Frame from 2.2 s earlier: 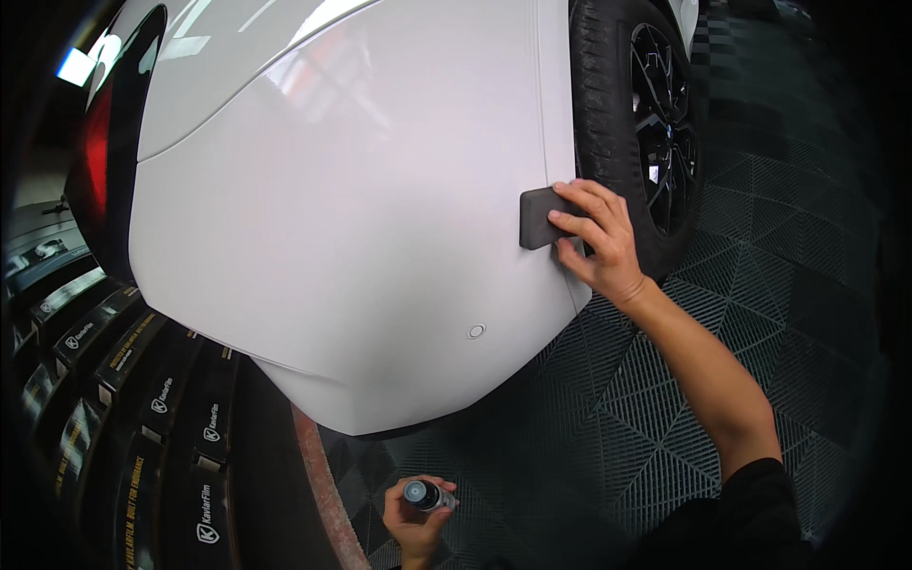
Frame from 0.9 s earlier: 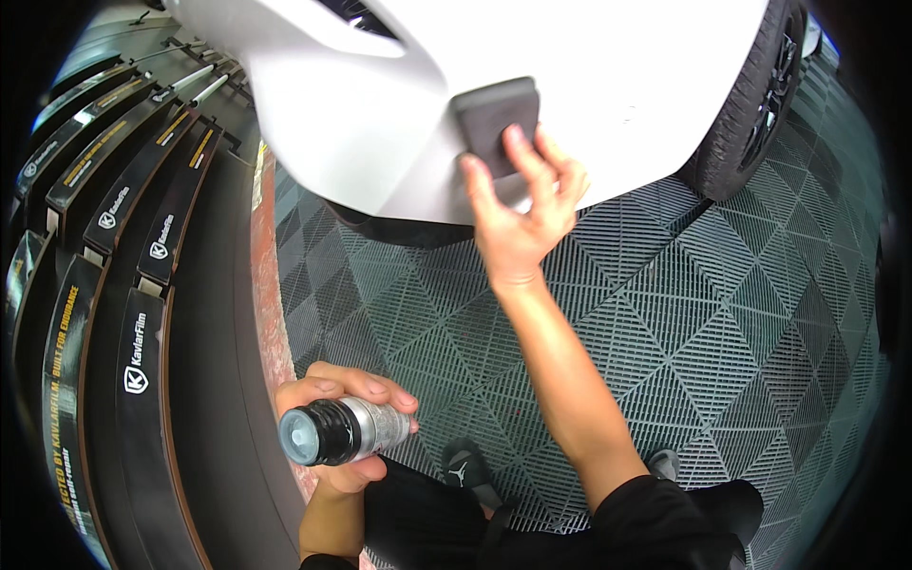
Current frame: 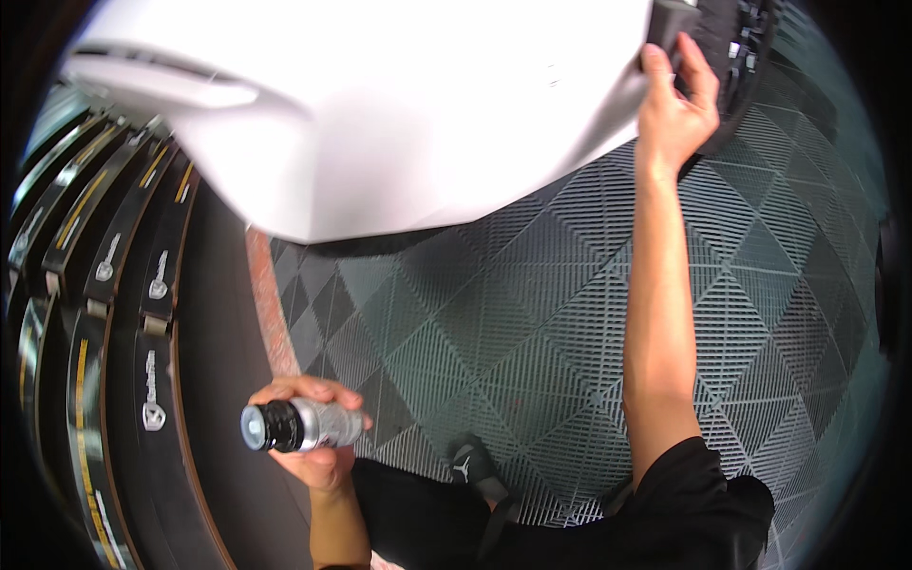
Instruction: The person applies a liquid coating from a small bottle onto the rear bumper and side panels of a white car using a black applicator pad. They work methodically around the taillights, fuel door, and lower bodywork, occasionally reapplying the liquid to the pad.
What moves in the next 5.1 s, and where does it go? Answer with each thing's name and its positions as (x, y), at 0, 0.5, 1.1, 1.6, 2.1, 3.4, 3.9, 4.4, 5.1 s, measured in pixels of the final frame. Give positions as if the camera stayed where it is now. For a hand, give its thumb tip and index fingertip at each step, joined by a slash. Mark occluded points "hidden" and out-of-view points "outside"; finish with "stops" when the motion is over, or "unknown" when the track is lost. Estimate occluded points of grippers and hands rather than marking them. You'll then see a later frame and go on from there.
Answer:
black applicator pad: (670, 31) (405, 187) (600, 94) (579, 137) (410, 217) (458, 221) (623, 136) (568, 171) (581, 151)
small coating bottle: (304, 426) (279, 454) (296, 426) (274, 472) (258, 458) (254, 464) (291, 426) (275, 462) (277, 442)
left hand: (321, 467)/(282, 378) (298, 490)/(253, 411) (310, 461)/(270, 380) (297, 513)/(242, 428) (268, 491)/(227, 420) (265, 498)/(226, 424) (302, 457)/(260, 383) (291, 500)/(238, 417) (286, 472)/(245, 396)
right hand: (643, 49)/(672, 39) (391, 221)/(415, 201) (579, 127)/(603, 109) (544, 156)/(579, 146) (395, 243)/(418, 229) (447, 240)/(471, 230) (607, 153)/(630, 146) (544, 189)/(574, 181) (571, 176)/(590, 161)

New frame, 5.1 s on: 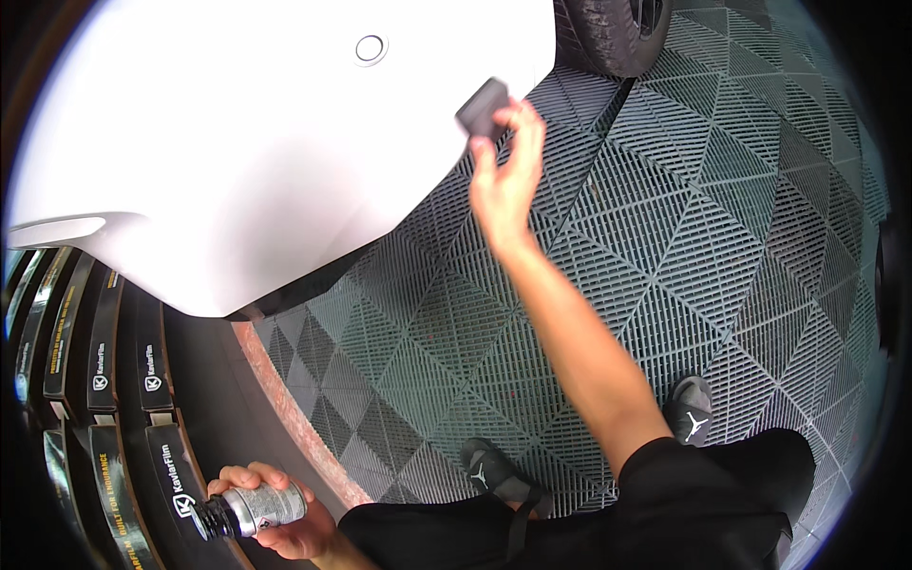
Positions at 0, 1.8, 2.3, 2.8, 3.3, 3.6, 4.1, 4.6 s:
black applicator pad: (484, 111) (486, 35) (257, 276) outside (364, 14) (245, 253) (265, 71) outside
small coating bottle: (251, 510) (250, 519) (247, 532) (256, 511) (243, 548) (249, 567) (238, 562) (233, 547)
left hand: (262, 537)/(215, 473) (280, 555)/(225, 484) (273, 564)/(222, 500) (298, 552)/(232, 476) outside/(217, 519) outside/(222, 537) outside/(208, 529) outside/(207, 519)
right hand: (483, 142)/(498, 118) (459, 63)/(499, 36) (291, 292)/(265, 289) outside (340, 67)/(384, 14) (280, 273)/(245, 268) (297, 115)/(262, 72) outside

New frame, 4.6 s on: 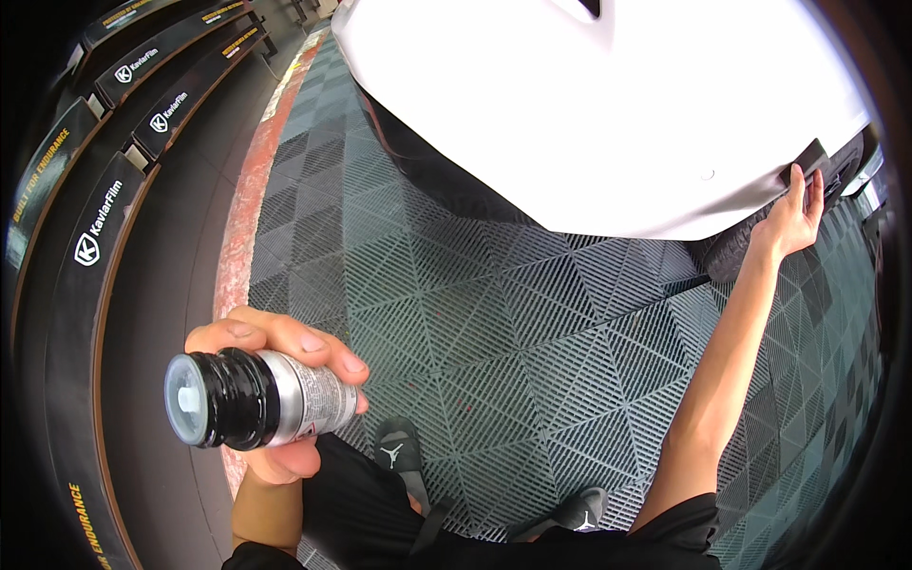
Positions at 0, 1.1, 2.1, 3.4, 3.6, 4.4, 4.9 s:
black applicator pad: (808, 164) (449, 134) (809, 146) (776, 57) (829, 119) (756, 8) hidden
small coating bottle: (262, 398) (199, 350) (285, 309) (291, 298) (326, 273) (303, 306) (346, 261)
left hand: (308, 486)/(239, 325) (228, 434)/(200, 286) (300, 361)/(286, 243) (305, 343)/(295, 243) (342, 307)/(323, 229) (337, 357)/(303, 258) (363, 282)/(343, 220)
right hand: (797, 165)/(813, 168) (469, 188)/(450, 140) (794, 162)/(815, 154) (753, 82)/(787, 63) (817, 129)/(832, 125) (716, 13)/(758, 13) unknown

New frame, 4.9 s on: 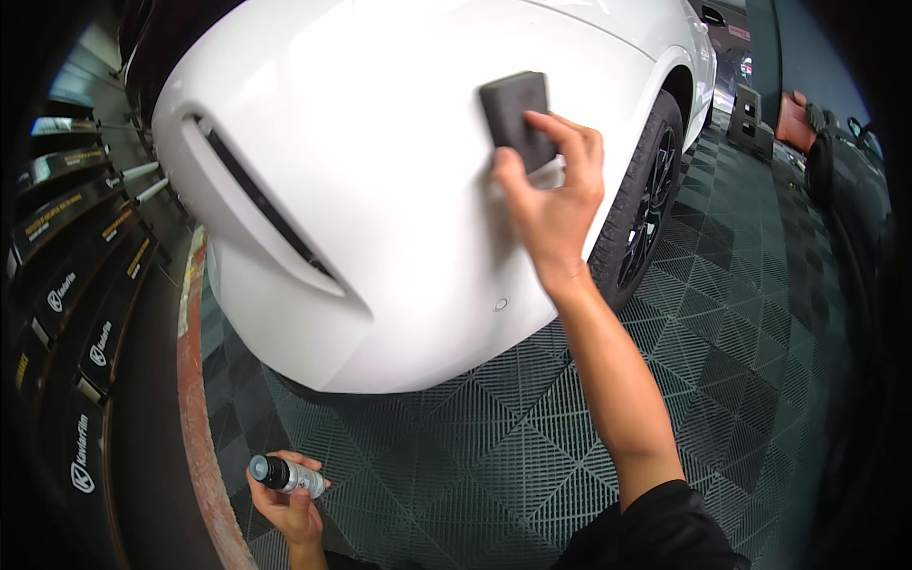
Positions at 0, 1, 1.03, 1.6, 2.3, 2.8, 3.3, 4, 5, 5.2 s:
black applicator pad: (517, 121) (498, 20) (478, 15) (437, 161) (406, 304) (381, 381) (379, 177) (336, 67) hidden hidden
small coating bottle: (288, 476) (287, 474) (287, 474) (269, 488) (239, 508) (248, 516) (277, 479) (228, 483) hidden hidden
left hand: (301, 487)/(275, 450) (302, 485)/(277, 454) (301, 486)/(275, 453) (288, 512)/(263, 466) (265, 537)/(227, 475) (272, 542)/(231, 486) (292, 496)/(271, 456) (248, 507)/(209, 436) unknown
right hand: (509, 155)/(530, 121) (471, 43)/(505, 22) (453, 39)/(487, 14) (291, 83)/(259, 49) (414, 333)/(410, 315) (393, 396)/(384, 393) (423, 201)/(382, 182) (340, 124)/(339, 51) unknown

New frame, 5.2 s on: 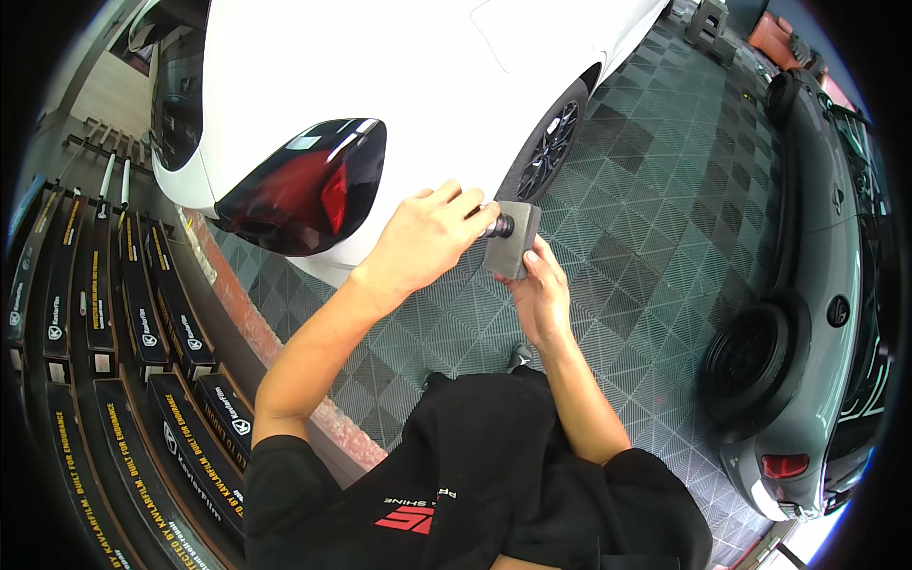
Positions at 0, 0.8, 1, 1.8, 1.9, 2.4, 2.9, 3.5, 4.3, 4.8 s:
black applicator pad: (512, 238) (536, 232) (533, 225) (331, 23) (299, 19) (257, 27) outside outside outside outside
small coating bottle: (482, 225) (497, 229) (458, 234) (297, 249) (290, 249) (284, 219) (319, 171) (347, 148) (291, 221) (289, 235)
left hand: (470, 232)/(489, 208) (503, 248)/(498, 208) (475, 254)/(453, 217) (320, 268)/(294, 225) (313, 269)/(288, 220) (309, 233)/(281, 196) (350, 174)/(311, 153) (384, 155)/(331, 126) (317, 235)/(284, 200) (317, 244)/(281, 213)
right hand: (528, 253)/(517, 227) (569, 240)/(537, 227) (558, 234)/(514, 219) (331, 36)/(340, 8) (310, 39)/(305, 2) (278, 39)/(248, 26) (270, 3)/outside outside outside outside

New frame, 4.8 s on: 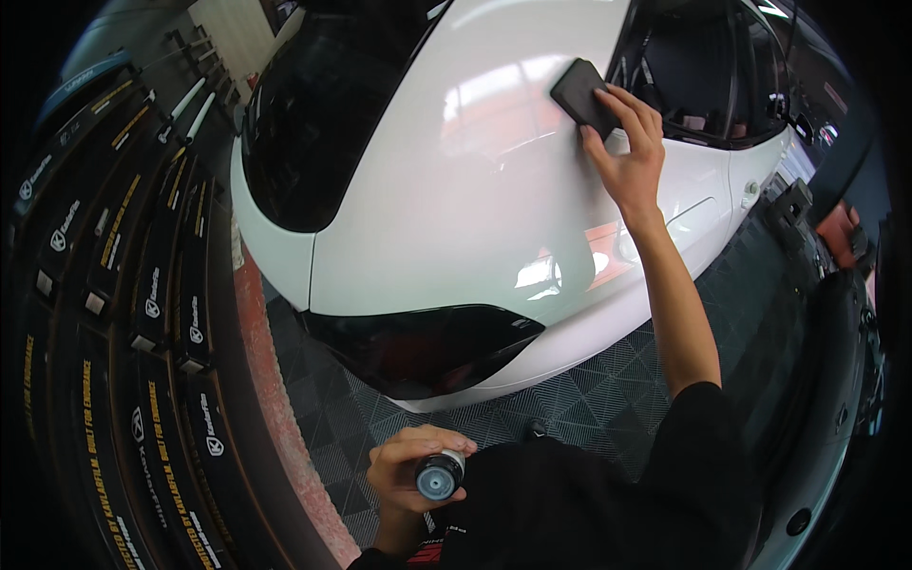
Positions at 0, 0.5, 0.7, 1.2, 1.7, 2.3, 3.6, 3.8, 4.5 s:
black applicator pad: (587, 97) (433, 209) (377, 239) (341, 292) (521, 209) (663, 189) (455, 286) (555, 220) (714, 171)
small coating bottle: (440, 473) (383, 493) (346, 496) (308, 494) (320, 480) (372, 487) (311, 473) (353, 468) (583, 420)
left hand: (472, 496)/(436, 442) (409, 518)/(381, 468) (368, 517)/(344, 469) (333, 516)/(307, 467) (348, 508)/(313, 453) (407, 513)/(364, 454) (333, 505)/(304, 448) (378, 499)/(346, 439) (600, 449)/(579, 386)
right hand: (590, 128)/(600, 95) (418, 241)/(440, 200) (378, 271)/(378, 231) (363, 324)/(338, 293) (513, 244)/(529, 209) (650, 197)/(669, 185) (451, 316)/(454, 288) (545, 254)/(560, 229) (708, 178)/(716, 172)

